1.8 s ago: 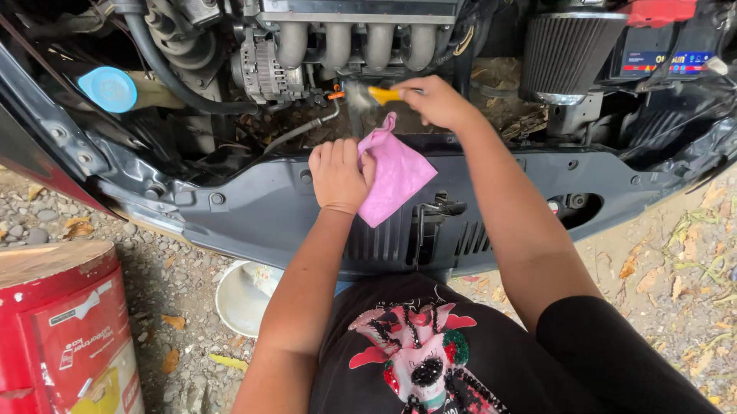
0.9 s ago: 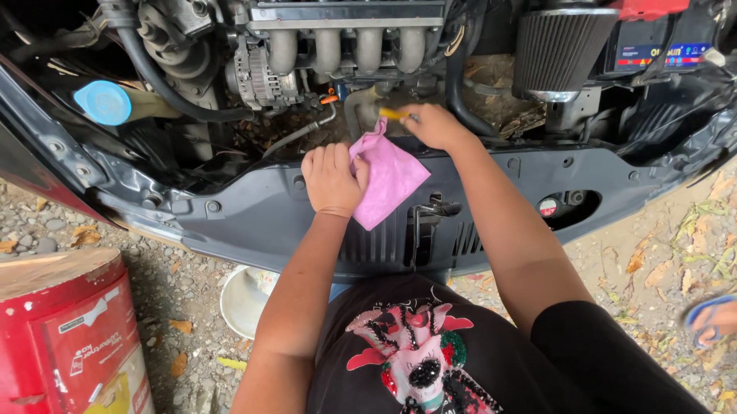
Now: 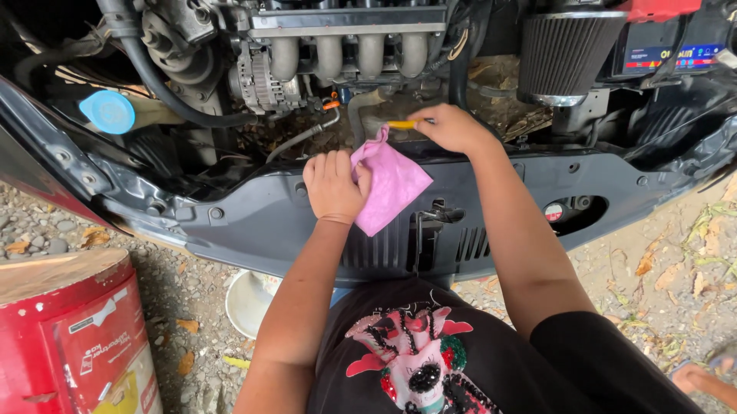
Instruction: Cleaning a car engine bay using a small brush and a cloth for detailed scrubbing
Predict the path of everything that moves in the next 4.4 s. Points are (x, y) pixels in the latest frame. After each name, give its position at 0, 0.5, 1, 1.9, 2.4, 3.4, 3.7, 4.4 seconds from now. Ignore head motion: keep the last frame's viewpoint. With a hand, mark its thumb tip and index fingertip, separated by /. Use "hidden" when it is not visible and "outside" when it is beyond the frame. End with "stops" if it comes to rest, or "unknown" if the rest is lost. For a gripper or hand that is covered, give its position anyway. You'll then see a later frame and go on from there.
small yellow-handled brush: (396, 124) (432, 81) (438, 77) (391, 77) (420, 112) (400, 109) (390, 140) (360, 126)
right hand: (414, 122)/(409, 121) (434, 91)/(439, 91) (439, 92)/(442, 82) (404, 101)/(397, 76) (434, 117)/(432, 113) (413, 118)/(421, 112) (395, 130)/(401, 128) (367, 140)/(358, 132)

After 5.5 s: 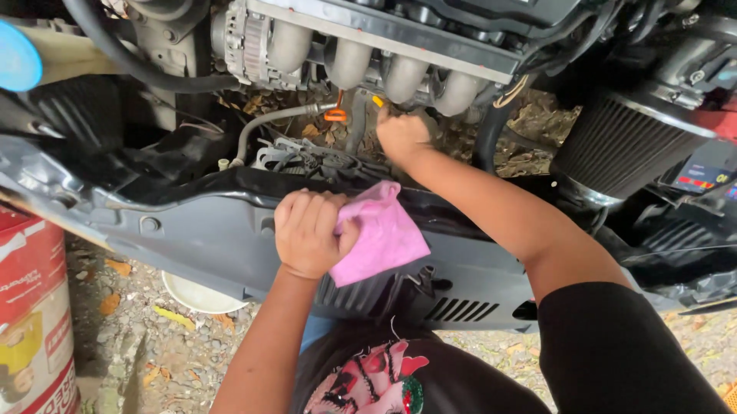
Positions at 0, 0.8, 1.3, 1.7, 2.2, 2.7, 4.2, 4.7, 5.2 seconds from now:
small yellow-handled brush: (377, 101) (385, 160) (346, 118) (332, 87) (327, 100) (305, 105) (290, 102) (258, 121) (258, 109)
pink cloth: (379, 236) (267, 219) (230, 212) (232, 212) (233, 219) (226, 214) stops
left hand: (348, 217)/(344, 201) (206, 228)/(207, 211) (171, 186)/(173, 177) (169, 194)/(174, 186) (162, 200)/(169, 194) (155, 197)/(162, 191) stops
right hand: (389, 124)/(390, 107) (400, 176)/(391, 156) (347, 131)/(350, 118) (332, 91)/(338, 94) (333, 117)/(326, 101) (310, 120)/(306, 110) (284, 129)/(286, 122) (280, 127)/(268, 120) (279, 122)/(270, 113)

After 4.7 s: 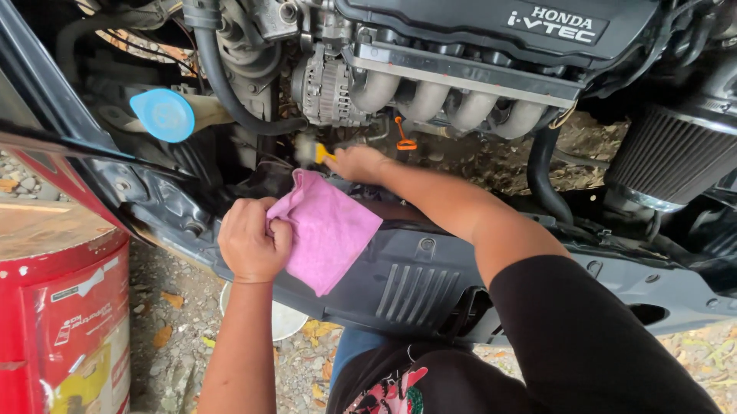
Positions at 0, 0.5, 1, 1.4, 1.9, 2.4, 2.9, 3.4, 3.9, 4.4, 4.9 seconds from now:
small yellow-handled brush: (321, 153) (322, 143) (340, 136) (339, 133) (357, 127) (339, 140) (330, 154) (426, 186) (486, 184) (499, 182) (486, 187)
pink cloth: (329, 231) (330, 229) (328, 229) (329, 228) (328, 226) (330, 227) (327, 221) (317, 218) (319, 211) (429, 242) (434, 245)
left hand: (272, 217)/(276, 211) (272, 218)/(275, 212) (271, 216)/(275, 211) (272, 216)/(275, 209) (272, 214)/(276, 208) (272, 215)/(275, 208) (275, 211)/(277, 204) (268, 207)/(268, 197) (283, 194)/(272, 199) (407, 214)/(421, 193) (437, 224)/(430, 216)
right hand: (341, 157)/(330, 151) (341, 152)/(332, 145) (350, 146)/(346, 138) (352, 142)/(340, 133) (355, 134)/(359, 133) (344, 146)/(346, 146) (342, 161)/(340, 157) (442, 206)/(434, 187) (496, 192)/(492, 181) (497, 194)/(498, 181) (491, 196)/(490, 183)

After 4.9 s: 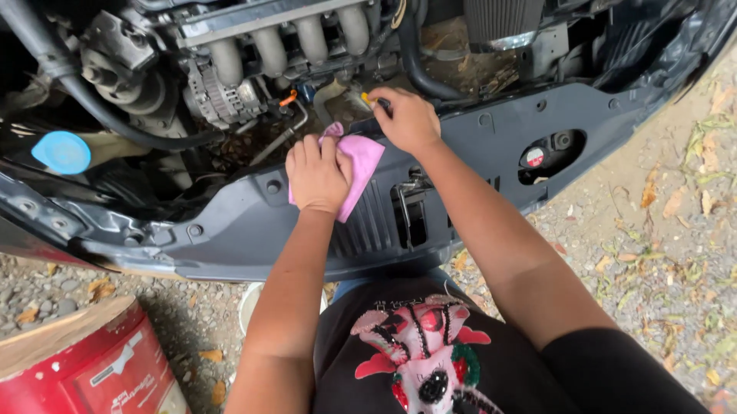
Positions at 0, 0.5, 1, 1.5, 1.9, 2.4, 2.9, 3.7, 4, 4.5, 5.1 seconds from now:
small yellow-handled brush: (366, 98) (350, 65) (331, 69) (334, 98) (341, 48) (345, 51) (317, 74) (324, 84) (398, 76) (407, 50) (386, 52)
right hand: (374, 103)/(369, 94) (360, 89)/(355, 68) (348, 93)/(337, 75) (348, 102)/(343, 93) (350, 74)/(346, 53) (363, 68)/(355, 49) (333, 98)/(327, 76) (338, 92)/(331, 79) (409, 88)/(405, 74) (419, 55)/(417, 47) (398, 54)/(394, 46)

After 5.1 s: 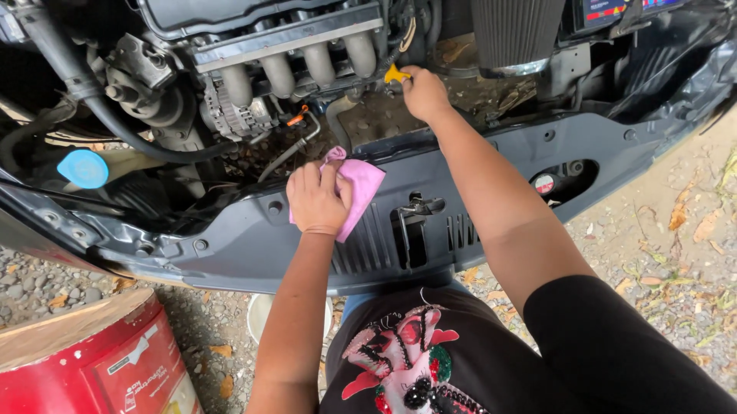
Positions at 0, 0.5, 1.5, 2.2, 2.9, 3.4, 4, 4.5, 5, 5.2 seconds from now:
small yellow-handled brush: (394, 75) (404, 93) (414, 97) (430, 6) (451, 42) (435, 55) (439, 54) (451, 27) (429, 16) (432, 29)
right hand: (406, 77)/(402, 69) (413, 101)/(414, 94) (436, 100)/(431, 98) (446, 21)/(442, 12) (460, 55)/(461, 44) (442, 68)/(443, 76) (444, 68)/(446, 75) (455, 62)/(461, 36) (447, 54)/(443, 17) (447, 64)/(443, 34)

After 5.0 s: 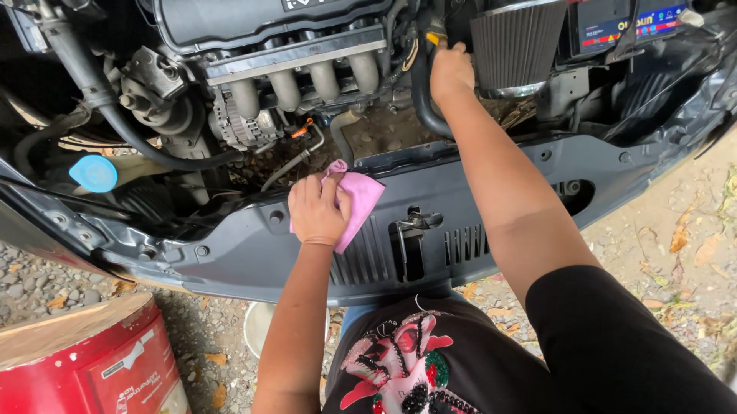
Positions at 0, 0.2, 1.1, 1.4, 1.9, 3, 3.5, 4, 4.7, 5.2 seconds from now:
small yellow-handled brush: (433, 39) (436, 51) (429, 47) (437, 78) (493, 120) (423, 58) (445, 118) (441, 112) (433, 58) (480, 129)
right hand: (449, 75)/(446, 40) (449, 85)/(446, 56) (439, 61)/(438, 46) (449, 85)/(446, 75) (505, 128)/(502, 121) (432, 63)/(431, 68) (458, 122)/(455, 118) (452, 113)/(451, 113) (442, 63)/(444, 59) (495, 120)/(494, 127)

